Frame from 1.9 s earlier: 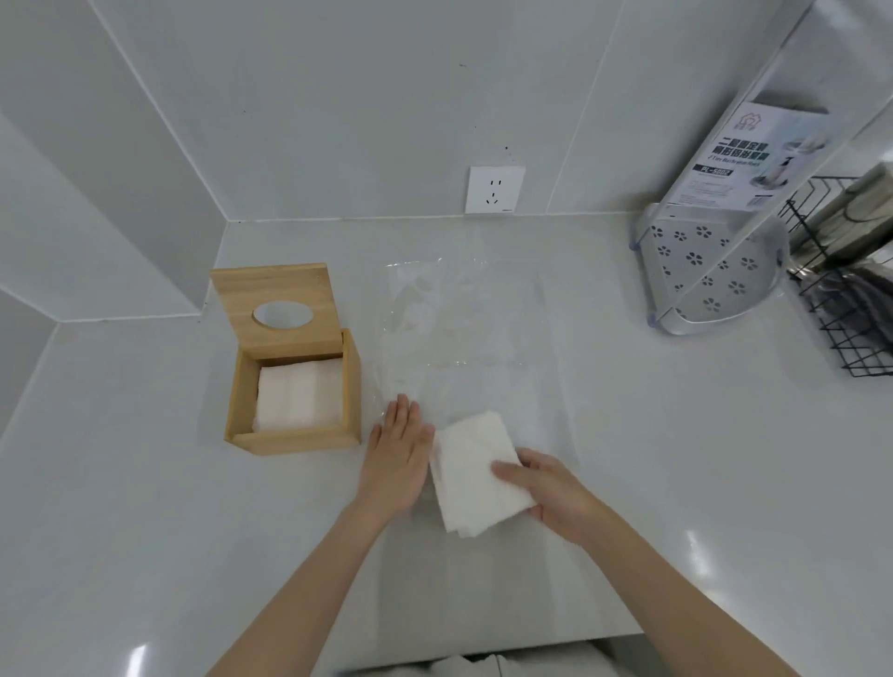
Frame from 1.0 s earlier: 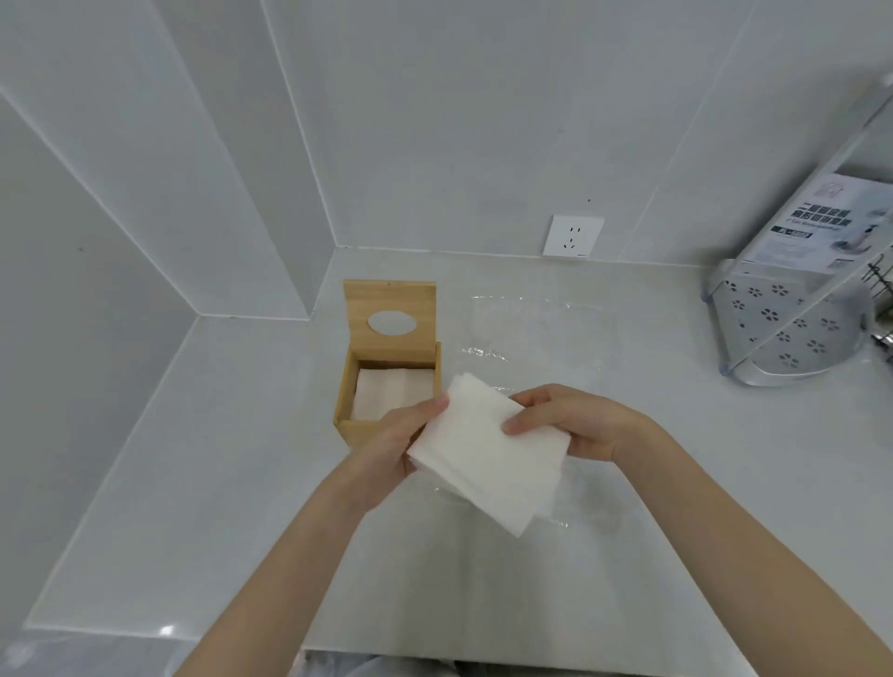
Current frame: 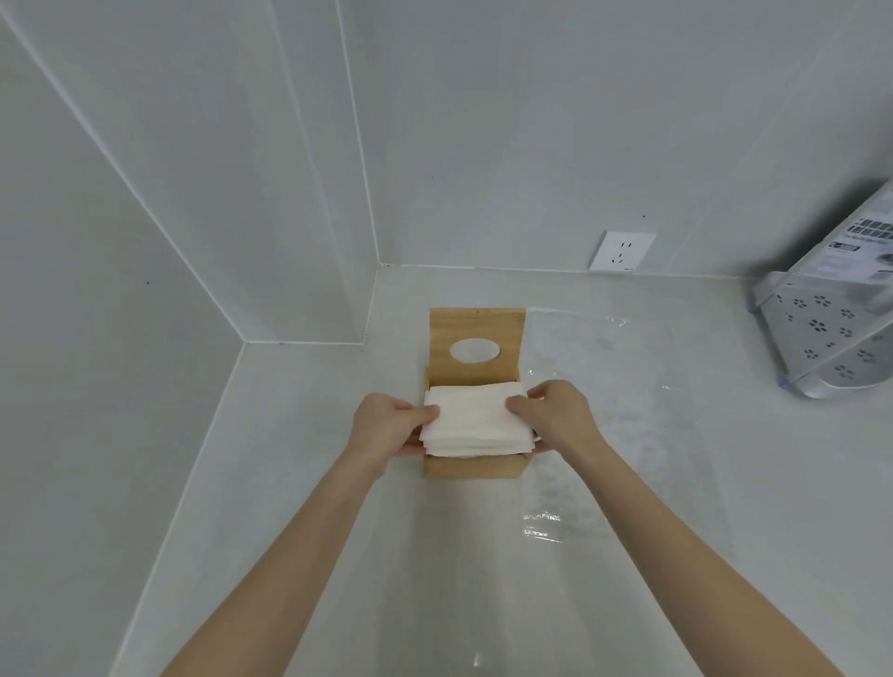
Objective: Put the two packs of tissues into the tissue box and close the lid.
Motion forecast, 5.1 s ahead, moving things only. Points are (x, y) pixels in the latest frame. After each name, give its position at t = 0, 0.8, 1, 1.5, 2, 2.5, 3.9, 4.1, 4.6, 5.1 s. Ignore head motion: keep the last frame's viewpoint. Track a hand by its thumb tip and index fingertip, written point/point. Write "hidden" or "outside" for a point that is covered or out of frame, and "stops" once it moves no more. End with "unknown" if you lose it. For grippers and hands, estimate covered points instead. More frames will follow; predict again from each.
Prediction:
left hand: (437, 413)/(429, 425) (441, 396)/(437, 396) (439, 408)/(446, 400) (453, 412)/(448, 400) (436, 438)/(433, 397) (435, 436)/(434, 396) (445, 427)/(437, 397) (437, 431)/(435, 399) (438, 376)/(433, 375) (440, 326)/(446, 312)
right hand: (513, 404)/(527, 418) (515, 404)/(506, 395) (507, 410)/(504, 392) (525, 423)/(510, 405) (502, 431)/(503, 383) (526, 431)/(513, 406) (446, 449)/(469, 455) (473, 428)/(500, 446) (504, 373)/(498, 379) (513, 321)/(503, 306)

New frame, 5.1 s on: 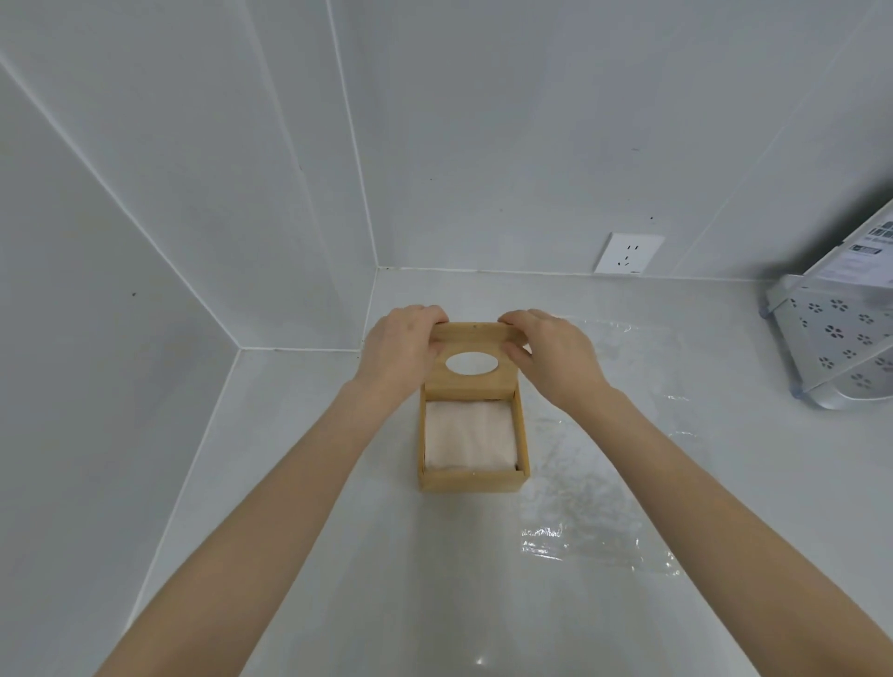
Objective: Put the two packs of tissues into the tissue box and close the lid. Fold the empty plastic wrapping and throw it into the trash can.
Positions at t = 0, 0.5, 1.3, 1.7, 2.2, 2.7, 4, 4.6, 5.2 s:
wooden tissue box lid with oval hole: (472, 360) (473, 413) (471, 423) stops
clear plastic wrapping: (608, 440) (608, 440) (608, 440) (608, 440) (620, 434) (635, 442) (685, 425) (726, 402) (672, 431)
left hand: (435, 337)/(443, 322) (458, 452)/(450, 444) (470, 479)/(458, 480) (569, 424)/(565, 399) (567, 440)/(533, 402) (555, 427)/(532, 389) (599, 379)/(597, 375) (564, 308)/(633, 369) (623, 415)/(629, 395)
right hand: (512, 333)/(501, 316) (513, 450)/(502, 446) (513, 467)/(499, 465) (673, 427)/(664, 418) (695, 434)/(716, 419) (720, 436)/(718, 431) (790, 408)/(780, 390) (820, 390)/(820, 392) (730, 399)/(710, 388)

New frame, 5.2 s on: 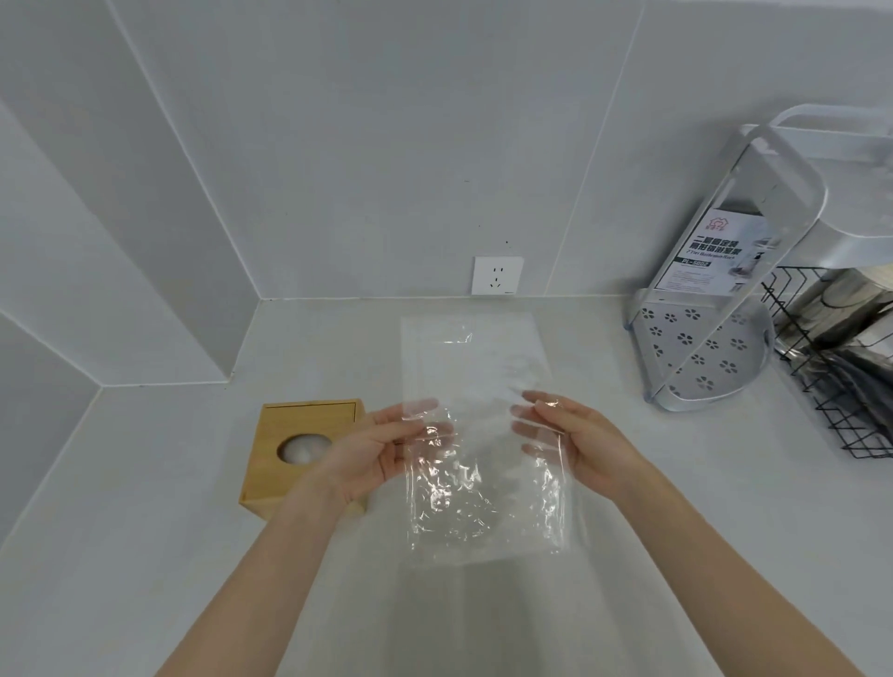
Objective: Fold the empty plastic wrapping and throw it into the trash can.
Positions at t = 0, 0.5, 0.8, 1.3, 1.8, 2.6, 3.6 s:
clear plastic wrapping: (481, 440) (471, 435) (473, 411) (473, 453) (400, 492) outside outside
left hand: (428, 427)/(443, 408) (408, 416)/(429, 394) (397, 412)/(419, 397) (408, 440)/(419, 397) (335, 530)/(340, 472) outside outside
right hand: (533, 405)/(518, 397) (537, 420)/(515, 417) (538, 425)/(524, 400) (525, 433)/(525, 385) (458, 477)/(447, 445) outside outside

